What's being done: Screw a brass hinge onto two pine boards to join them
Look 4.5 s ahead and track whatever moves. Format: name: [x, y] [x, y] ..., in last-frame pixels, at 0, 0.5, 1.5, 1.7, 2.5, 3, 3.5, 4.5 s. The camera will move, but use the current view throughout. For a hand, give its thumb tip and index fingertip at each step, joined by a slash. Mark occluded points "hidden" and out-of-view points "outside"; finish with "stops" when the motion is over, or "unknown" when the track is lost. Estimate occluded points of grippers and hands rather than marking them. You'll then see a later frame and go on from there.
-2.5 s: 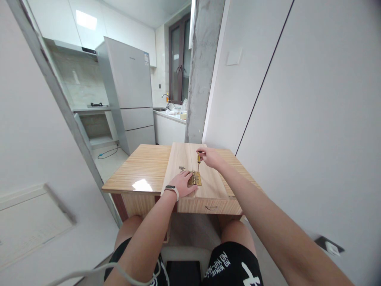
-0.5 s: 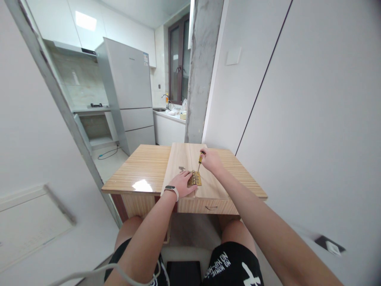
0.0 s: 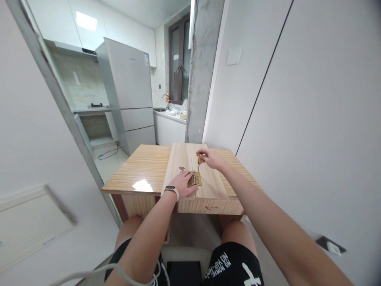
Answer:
yellow-handled screwdriver: [199, 160] [200, 160] [204, 159] [209, 162] [219, 173] [218, 174] [219, 174] [206, 164]
left hand: [198, 187]/[194, 175] [198, 187]/[194, 174] [198, 187]/[195, 174] [194, 180]/[190, 170] [180, 170]/[181, 171] [188, 174]/[191, 173] stops
right hand: [201, 156]/[196, 156] [200, 155]/[197, 153] [206, 153]/[202, 150] [211, 155]/[208, 152] [222, 167]/[217, 163] [221, 168]/[217, 164] [223, 169]/[217, 164] [210, 161]/[207, 156]

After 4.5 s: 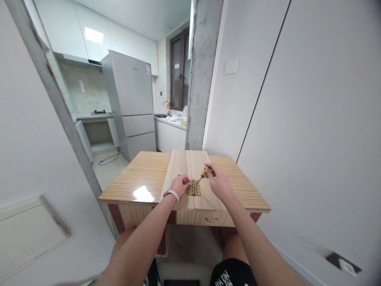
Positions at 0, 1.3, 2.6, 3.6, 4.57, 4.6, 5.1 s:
yellow-handled screwdriver: [203, 175] [191, 168] stops
right hand: [207, 172]/[204, 166] [192, 162]/[190, 161] [191, 159]/[188, 159] [188, 159]/[192, 161] stops

